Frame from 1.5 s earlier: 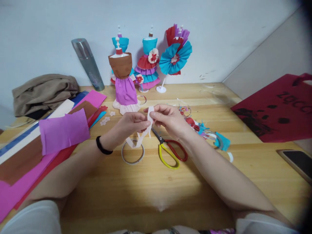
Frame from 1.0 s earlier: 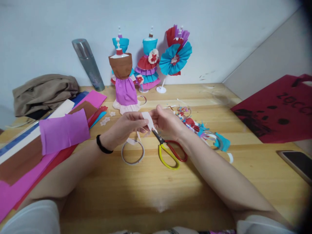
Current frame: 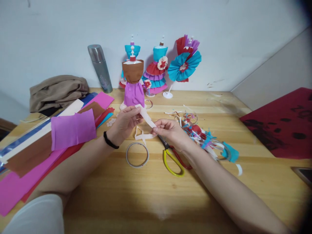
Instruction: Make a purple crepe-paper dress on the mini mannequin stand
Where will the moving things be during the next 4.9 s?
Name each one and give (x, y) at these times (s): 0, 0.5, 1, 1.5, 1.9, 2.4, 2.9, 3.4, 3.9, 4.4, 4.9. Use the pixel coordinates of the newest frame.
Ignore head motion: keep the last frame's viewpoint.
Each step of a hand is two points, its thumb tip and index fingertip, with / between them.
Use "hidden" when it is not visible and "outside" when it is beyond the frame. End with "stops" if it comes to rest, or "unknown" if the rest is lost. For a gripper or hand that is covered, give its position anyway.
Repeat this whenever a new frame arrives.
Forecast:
red and yellow handled scissors: (169, 153) (169, 153) (168, 152) (178, 147) (180, 142) (164, 140) (163, 138) (162, 138) (162, 138) (164, 140) (164, 141)
left hand: (142, 108)/(140, 110) (140, 107)/(140, 111) (138, 106)/(138, 110) (142, 106)/(139, 110) (143, 108)/(141, 112) (146, 109)/(143, 114) stops
right hand: (150, 130)/(153, 130) (150, 131)/(153, 132) (173, 152)/(167, 143) (176, 151)/(173, 140) (172, 144)/(170, 140) (158, 143)/(158, 129) (154, 142)/(156, 131) (152, 141)/(155, 134) (152, 140)/(155, 136) (152, 144)/(155, 139) (151, 146)/(155, 141)

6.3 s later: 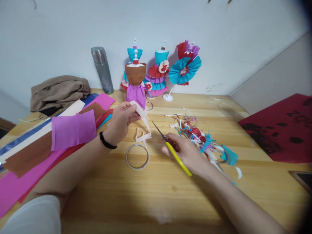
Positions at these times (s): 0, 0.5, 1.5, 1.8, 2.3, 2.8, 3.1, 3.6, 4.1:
red and yellow handled scissors: (169, 144) (159, 145) (157, 141) (156, 143) (163, 142) (161, 157) stops
short pale pink crepe-paper strip: (141, 112) (146, 114) (151, 118) (151, 118) (141, 112) (129, 111) (139, 128) (150, 127) (149, 121)
left hand: (138, 106)/(135, 108) (146, 110)/(143, 113) (152, 116)/(145, 118) (154, 117)/(147, 122) (145, 110)/(142, 112) (132, 117)/(140, 118) (137, 137)/(140, 141) (136, 132)/(131, 133) (134, 126)/(130, 126)
right hand: (158, 149)/(168, 148) (166, 135)/(148, 145) (164, 132)/(147, 138) (161, 132)/(147, 139) (157, 137)/(155, 144) (160, 147)/(156, 137) (155, 118)/(144, 124) (161, 119)/(159, 119) (162, 122)/(161, 116)

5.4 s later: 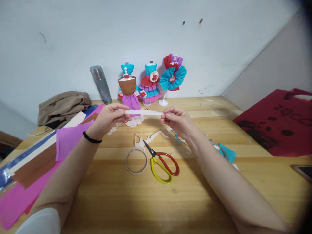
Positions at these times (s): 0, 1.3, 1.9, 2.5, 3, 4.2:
short pale pink crepe-paper strip: (144, 112) (149, 118) (149, 128) (151, 128) (150, 130) (147, 147)
left hand: (128, 112)/(128, 109) (133, 125)/(133, 114) (151, 124)/(149, 133) (150, 128)/(144, 140) (149, 131)/(145, 141) (135, 145)/(136, 143)
right hand: (165, 115)/(165, 113) (164, 115)/(161, 116) (154, 125)/(151, 131) (155, 124)/(152, 128) (153, 127)/(154, 131) (156, 138)/(154, 139)

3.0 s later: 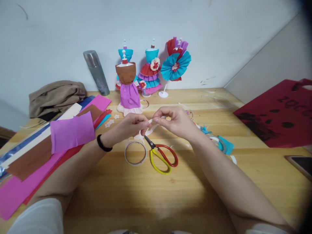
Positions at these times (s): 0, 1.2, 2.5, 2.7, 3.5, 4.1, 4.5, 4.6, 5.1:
red and yellow handled scissors: (157, 151) (157, 151) (165, 143) (169, 135) (179, 141) (162, 152) stops
thin roll of tape: (136, 153) (136, 153) (136, 153) (136, 153) (140, 136) (146, 135) (149, 126) (149, 124) (153, 128)
short pale pink crepe-paper strip: (150, 122) (145, 140) (122, 144) (124, 144) (129, 145) stops
long pale pink crepe-paper strip: (143, 135) (143, 135) (143, 135) (143, 135) (151, 125) (144, 125) (137, 123) (135, 124) (127, 127)
left hand: (149, 123)/(145, 133) (134, 137)/(135, 135) (110, 133)/(99, 137) unknown
right hand: (153, 119)/(154, 123) (155, 130)/(153, 131) (170, 145)/(167, 144) (177, 137)/(170, 133) (178, 142)/(178, 141) (146, 130)/(142, 124) (150, 126)/(152, 124) (151, 123)/(153, 122) (156, 120)/(158, 123)

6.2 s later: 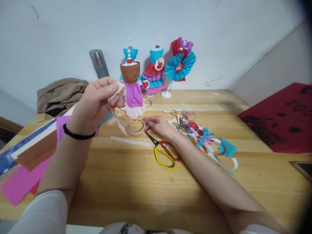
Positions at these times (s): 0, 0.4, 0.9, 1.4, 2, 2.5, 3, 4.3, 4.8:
long pale pink crepe-paper strip: (117, 91) (118, 92) (118, 92) (122, 94) (140, 117) (150, 122) (150, 119) (150, 129) (150, 125)
left hand: (124, 85)/(115, 93) (123, 85)/(114, 95) (123, 87)/(115, 95) (127, 91)/(118, 99) (150, 114)/(141, 118) (148, 121)/(138, 127) (133, 122)/(128, 124) (140, 124)/(143, 114) (152, 126)/(141, 130)
right hand: (148, 124)/(142, 123) (159, 127)/(154, 129) (168, 131)/(170, 134) (172, 130)/(173, 133) (152, 115)/(144, 111) (158, 117)/(155, 117) (166, 109)/(168, 114) (161, 128)/(167, 132) (161, 123)/(167, 127)

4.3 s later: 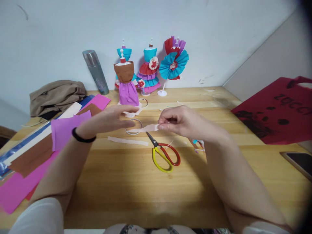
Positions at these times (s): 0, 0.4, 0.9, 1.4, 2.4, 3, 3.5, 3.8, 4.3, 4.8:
red and yellow handled scissors: (160, 150) (160, 150) (160, 150) (160, 146) (161, 137) (165, 134) (161, 148) stops
long pale pink crepe-paper strip: (146, 128) (145, 124) (135, 120) (133, 116) (137, 125) (136, 117) (134, 116) (132, 113) (136, 116) (139, 122)
left hand: (136, 124)/(139, 113) (147, 125)/(137, 129) (140, 116)/(135, 120) (137, 113)/(137, 116) (145, 118)/(141, 122) (141, 113)/(139, 117) (140, 110)/(137, 115) (140, 108)/(136, 111) (143, 110)/(140, 114) (150, 114)/(144, 117)
right hand: (157, 127)/(163, 130) (156, 122)/(162, 126) (162, 155)/(157, 149) unknown

